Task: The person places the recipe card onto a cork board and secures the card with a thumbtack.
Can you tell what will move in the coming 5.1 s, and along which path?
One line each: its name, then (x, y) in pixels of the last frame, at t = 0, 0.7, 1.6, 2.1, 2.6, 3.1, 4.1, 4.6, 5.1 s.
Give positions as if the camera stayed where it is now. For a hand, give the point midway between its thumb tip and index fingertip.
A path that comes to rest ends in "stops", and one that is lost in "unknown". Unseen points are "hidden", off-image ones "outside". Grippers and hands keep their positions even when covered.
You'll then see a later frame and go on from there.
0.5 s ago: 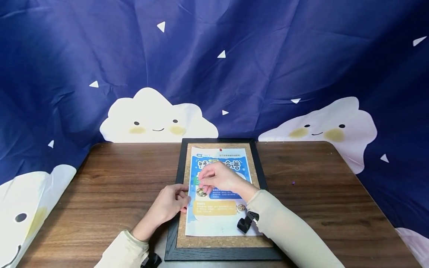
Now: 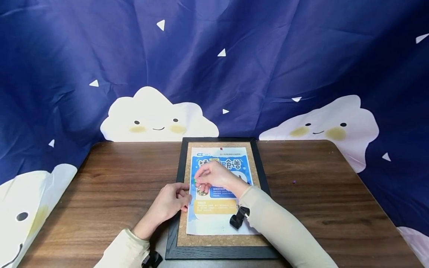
right hand: (200, 180) (199, 182) (200, 182) (200, 182) (205, 176) (220, 179) (249, 181) (263, 180) (274, 180)

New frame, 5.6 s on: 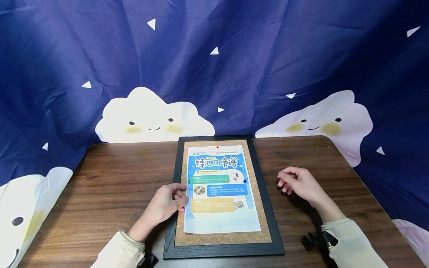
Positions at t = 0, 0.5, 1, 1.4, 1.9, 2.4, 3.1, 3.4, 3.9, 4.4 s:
purple thumbtack: hidden hidden (289, 179) (290, 178) (287, 179) (276, 180) (258, 188) (251, 192) (241, 200) (234, 209)
right hand: (282, 176) (290, 176) (292, 177) (295, 178) (292, 179) (282, 181) (264, 189) (257, 194) (247, 202) (239, 211)

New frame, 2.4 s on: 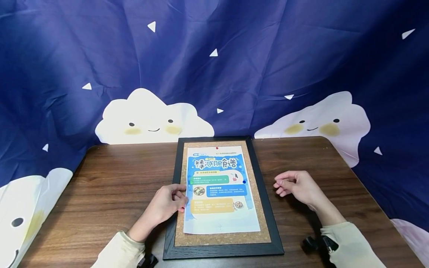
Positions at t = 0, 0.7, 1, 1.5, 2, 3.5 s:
purple thumbtack: (276, 180) (257, 188) (251, 192) (240, 200) (233, 210) (220, 225)
right hand: (281, 181) (263, 190) (256, 194) (246, 203) (239, 211) (224, 226)

